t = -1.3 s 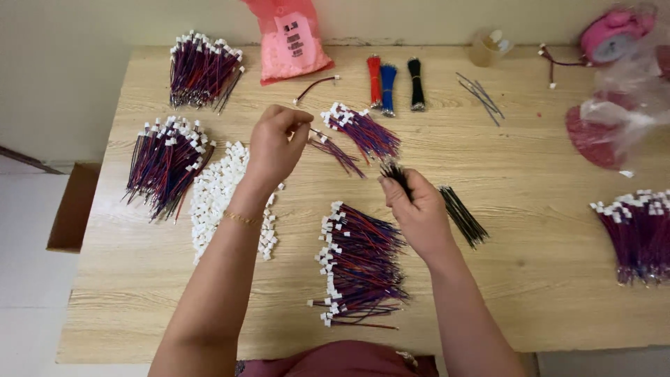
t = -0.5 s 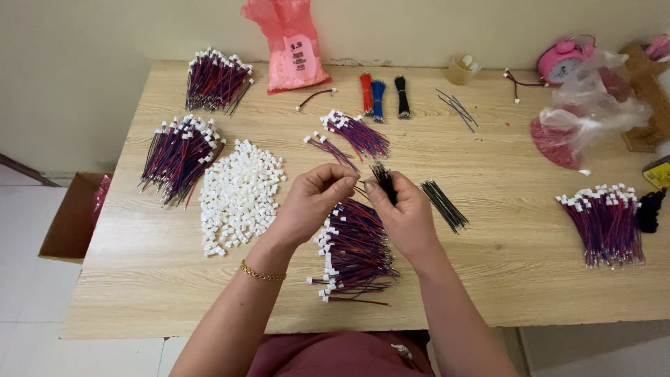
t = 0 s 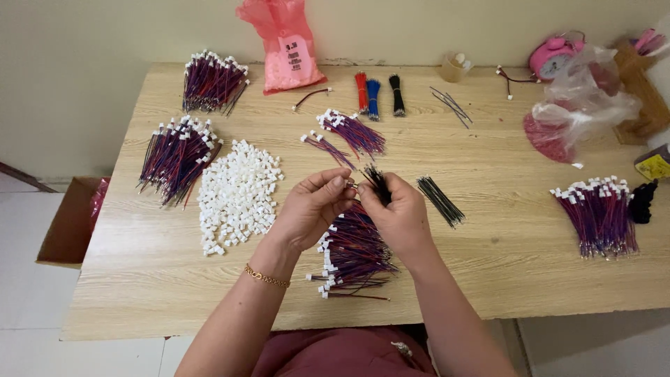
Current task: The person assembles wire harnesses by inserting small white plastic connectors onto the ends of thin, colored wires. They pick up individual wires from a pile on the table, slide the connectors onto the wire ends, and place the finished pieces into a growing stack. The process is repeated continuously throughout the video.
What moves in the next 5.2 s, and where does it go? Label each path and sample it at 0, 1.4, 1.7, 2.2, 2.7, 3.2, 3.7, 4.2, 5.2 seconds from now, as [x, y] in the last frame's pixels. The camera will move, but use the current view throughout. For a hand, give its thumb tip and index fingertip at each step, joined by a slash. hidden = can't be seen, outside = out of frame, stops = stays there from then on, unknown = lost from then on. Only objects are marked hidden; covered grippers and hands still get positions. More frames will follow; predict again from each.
bunch of black wires: [378, 184] [408, 145] [391, 146] [386, 149] [380, 169] [377, 185] [377, 188] [375, 187] [370, 181]
red and blue wire pair with white connector: hidden hidden [332, 149] [331, 144] [362, 165] [358, 187] [355, 191] [353, 189] [353, 173]
left hand: [339, 180]/[348, 173] [321, 140]/[321, 133] [324, 137]/[322, 135] [317, 130]/[320, 123] [358, 163]/[360, 154] [354, 180]/[359, 173] [349, 188]/[350, 174] [345, 185]/[348, 175] [351, 185]/[352, 179]
right hand: [361, 186]/[362, 190] [403, 146]/[393, 153] [388, 149]/[381, 157] [383, 150]/[378, 154] [369, 168]/[371, 177] [362, 183]/[363, 185] [363, 190]/[366, 192] [363, 191]/[370, 190] [358, 184]/[362, 183]

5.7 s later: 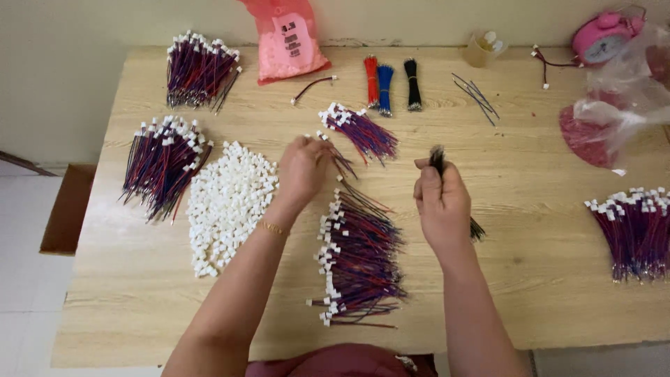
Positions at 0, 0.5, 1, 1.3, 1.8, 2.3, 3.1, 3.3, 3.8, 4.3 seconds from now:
bunch of black wires: [438, 163] [404, 166] [393, 188] [389, 207] [396, 223] [396, 223] [396, 220] [393, 219] [408, 191] [412, 172]
red and blue wire pair with white connector: hidden [340, 152] [373, 193] [372, 213] [369, 228] [365, 232] [364, 225] [365, 224] [366, 208] [365, 194]
left hand: [328, 155]/[332, 148] [331, 139]/[329, 133] [371, 184]/[372, 169] [368, 204]/[370, 194] [365, 216]/[369, 209] [358, 215]/[364, 206] [353, 213]/[360, 202] [358, 216]/[360, 204] [354, 201]/[354, 192] [327, 134]/[318, 130]
right hand: [429, 167]/[416, 169] [400, 167]/[396, 178] [385, 192]/[380, 200] [380, 212]/[377, 217] [373, 225]/[377, 225] [375, 230]/[377, 228] [374, 227]/[378, 228] [373, 228]/[379, 228] [401, 200]/[390, 205] [405, 176]/[397, 182]

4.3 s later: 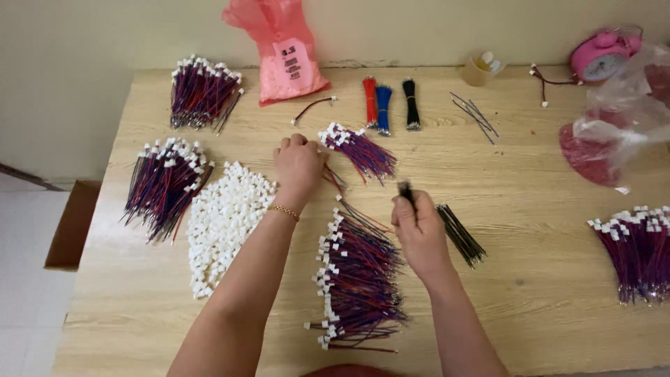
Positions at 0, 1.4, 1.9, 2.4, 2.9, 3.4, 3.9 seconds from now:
bunch of black wires: [407, 195] [388, 249] [384, 259] [379, 250] [428, 206] [413, 199] [400, 239]
red and blue wire pair with white connector: [333, 173] [356, 239] [355, 247] [358, 242] [365, 220] [365, 220] hidden
red and blue wire pair with white connector: hidden [326, 177] [326, 177] [326, 177] [326, 177] [322, 172] [358, 230]
left hand: [326, 154]/[316, 150] [346, 233]/[346, 219] [342, 240]/[349, 227] [352, 235]/[357, 225] [313, 162]/[307, 155] [308, 151]/[307, 147] [347, 211]/[348, 197]
right hand: [400, 199]/[393, 205] [368, 249]/[370, 249] [364, 261]/[369, 264] [364, 248]/[362, 250] [415, 211]/[403, 211] [397, 203]/[395, 203] [379, 238]/[378, 239]

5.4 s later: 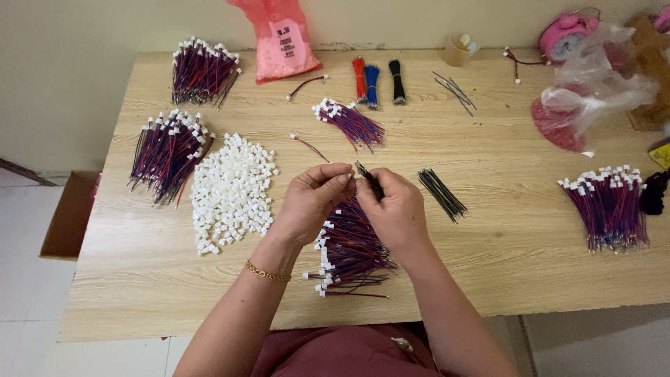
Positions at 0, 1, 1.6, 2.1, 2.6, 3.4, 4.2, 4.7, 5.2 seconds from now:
bunch of black wires: [372, 183] [375, 146] [360, 164] [365, 175] [367, 178] [375, 178] [367, 180] [369, 173] [365, 166]
red and blue wire pair with white connector: [353, 181] [351, 165] hidden hidden hidden hidden hidden hidden hidden
red and blue wire pair with white connector: [310, 147] [312, 130] [345, 170] [347, 181] [348, 183] [348, 180] [349, 181] [339, 165] [339, 165]
left hand: [346, 178]/[348, 169] [289, 129]/[291, 125] [335, 163]/[336, 153] [343, 174]/[347, 174] [342, 173]/[348, 170] [336, 173]/[343, 167] [339, 177]/[345, 171] [342, 175]/[347, 170] [348, 172]/[351, 168]
right hand: [361, 181]/[362, 183] [376, 149]/[367, 156] [362, 170]/[353, 176] [350, 180]/[350, 182] [351, 179]/[352, 182] [357, 183]/[360, 187] [356, 183]/[357, 189] [356, 176]/[356, 180] [358, 169]/[359, 172]

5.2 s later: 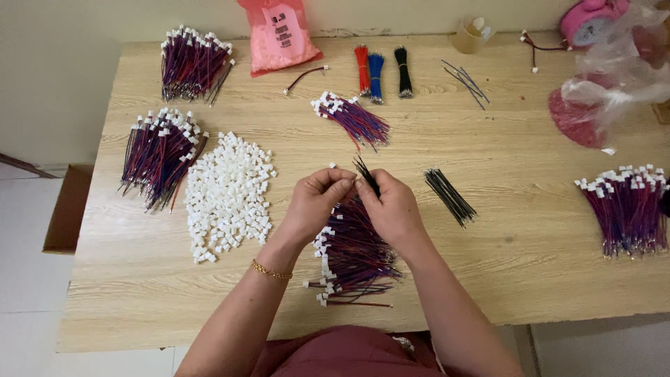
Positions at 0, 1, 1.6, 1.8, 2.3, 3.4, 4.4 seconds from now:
bunch of black wires: [368, 177] [396, 230] [393, 188] [394, 187] [409, 198] [391, 156] [392, 127]
red and blue wire pair with white connector: hidden hidden hidden hidden hidden [353, 113] [361, 138]
left hand: [350, 181]/[354, 177] [405, 222]/[421, 199] [380, 227]/[367, 187] [377, 232]/[363, 192] [366, 205]/[371, 189] [337, 112]/[341, 105] [350, 122]/[350, 111]
right hand: [361, 181]/[361, 183] [385, 241]/[383, 238] [383, 191]/[397, 198] [380, 196]/[393, 199] [396, 196]/[392, 208] [381, 159]/[379, 172] [375, 117]/[374, 119]

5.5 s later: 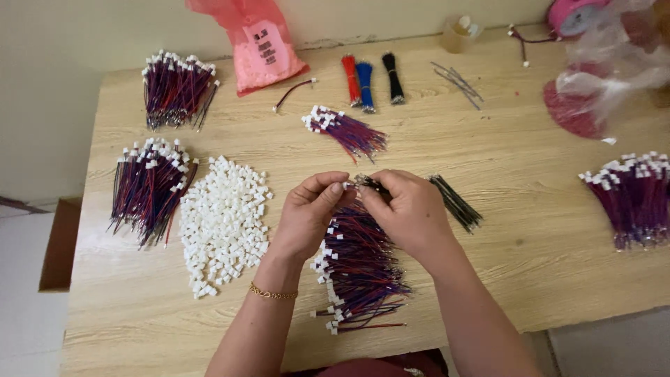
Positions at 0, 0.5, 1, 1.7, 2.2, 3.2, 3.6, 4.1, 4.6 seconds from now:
bunch of black wires: [375, 188] [373, 194] [431, 142] [415, 160] [410, 167] [475, 157] [511, 184] [422, 194] [428, 183]
small bunch of red and blue wires with white connectors: [345, 132] [345, 132] [345, 132] [350, 136] [350, 143] stops
single black wire: hidden hidden hidden hidden hidden [426, 224] [448, 229] [400, 211] hidden
left hand: [339, 186]/[345, 177] [349, 192]/[354, 185] [322, 147]/[326, 141] [344, 116]/[342, 111] [339, 133]/[337, 129] [365, 122]/[366, 110] [437, 245]/[440, 240] [392, 215]/[398, 214] [316, 122]/[320, 112]
right hand: [361, 189]/[367, 184] [362, 194]/[364, 192] [425, 144]/[416, 146] [407, 159]/[405, 166] [408, 169]/[400, 173] [482, 151]/[462, 150] [546, 163]/[524, 159] [401, 189]/[404, 199] [418, 174]/[409, 176]

